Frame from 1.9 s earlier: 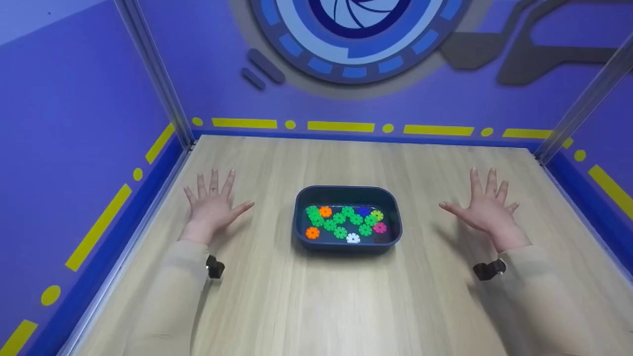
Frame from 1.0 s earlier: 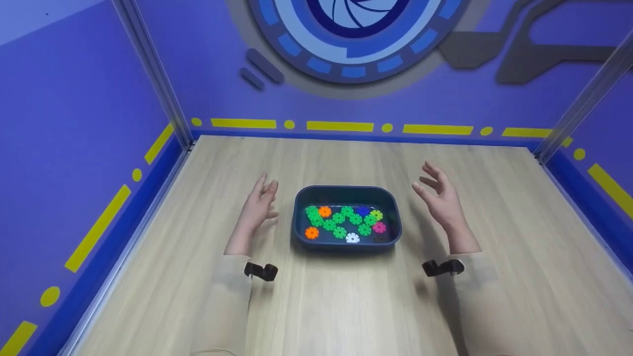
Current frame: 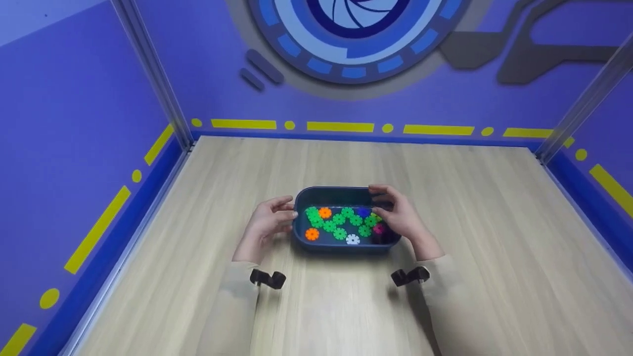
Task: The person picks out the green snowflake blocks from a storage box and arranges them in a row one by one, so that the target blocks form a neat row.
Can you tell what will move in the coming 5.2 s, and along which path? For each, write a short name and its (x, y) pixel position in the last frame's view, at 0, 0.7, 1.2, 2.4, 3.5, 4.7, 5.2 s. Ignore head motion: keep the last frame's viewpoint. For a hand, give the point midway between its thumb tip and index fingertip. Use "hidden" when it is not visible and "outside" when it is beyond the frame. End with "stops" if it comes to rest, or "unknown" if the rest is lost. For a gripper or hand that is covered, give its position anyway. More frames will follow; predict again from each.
green snowflake block: (370, 222) (370, 222) (369, 222) (400, 194) (402, 210) stops
right hand: (375, 202) (373, 219) (373, 221) (403, 196) (406, 215) (408, 200) (386, 202)

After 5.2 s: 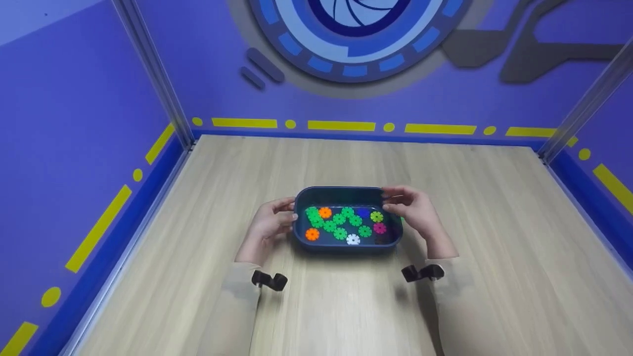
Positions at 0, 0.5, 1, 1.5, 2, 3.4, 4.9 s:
green snowflake block: (365, 231) (365, 231) (365, 231) (364, 231) (361, 231) (361, 227) (400, 201)
right hand: (387, 201) (371, 213) (364, 225) (366, 231) (367, 233) (364, 230) (404, 203)

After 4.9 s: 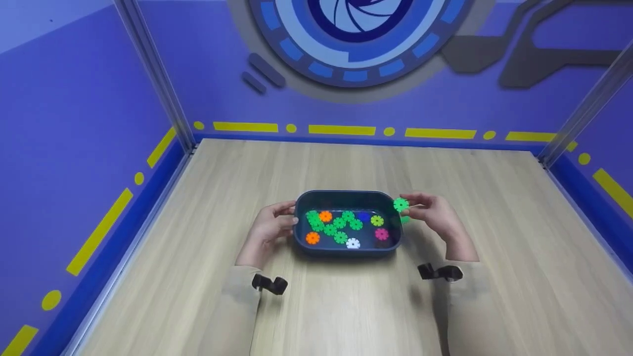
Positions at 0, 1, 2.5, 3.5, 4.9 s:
green snowflake block: (401, 205) (415, 215) stops
right hand: (404, 207) (422, 217) (425, 216) (411, 200) (341, 237)

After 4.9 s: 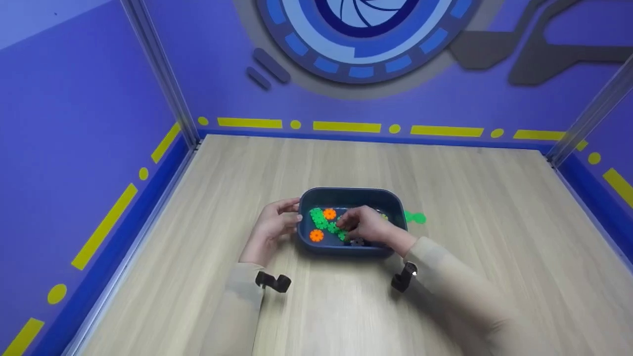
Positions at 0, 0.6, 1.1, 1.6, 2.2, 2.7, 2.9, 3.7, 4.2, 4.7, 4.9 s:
green snowflake block: (343, 235) (346, 234) (350, 233) (358, 226) (376, 213) (393, 205) (399, 203) (426, 205) (432, 214) stops
right hand: (344, 235) (345, 237) (349, 236) (360, 227) (381, 216) (398, 206) (404, 205) (432, 207) (437, 216) stops

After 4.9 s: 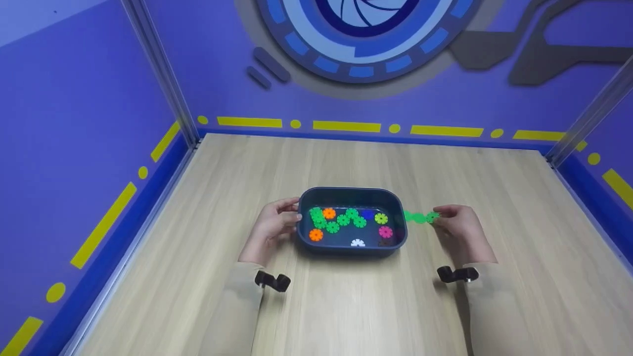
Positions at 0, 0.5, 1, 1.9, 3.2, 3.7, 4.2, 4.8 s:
right hand: (436, 219) (441, 219) (442, 215) (417, 196) (359, 206) (356, 213) (356, 219) (357, 219)

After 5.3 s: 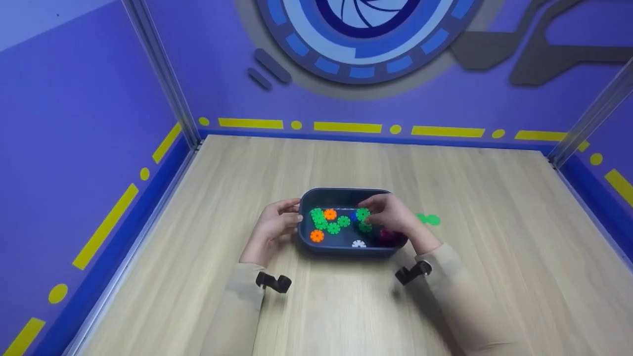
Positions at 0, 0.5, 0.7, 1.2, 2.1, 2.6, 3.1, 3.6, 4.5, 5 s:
green snowflake block: (363, 214) (377, 207) (384, 206) (404, 201) (440, 205) (448, 215) (448, 219) stops
right hand: (366, 217) (380, 211) (388, 209) (408, 203) (444, 207) (452, 217) (452, 223) (452, 224) (456, 215) (443, 204)

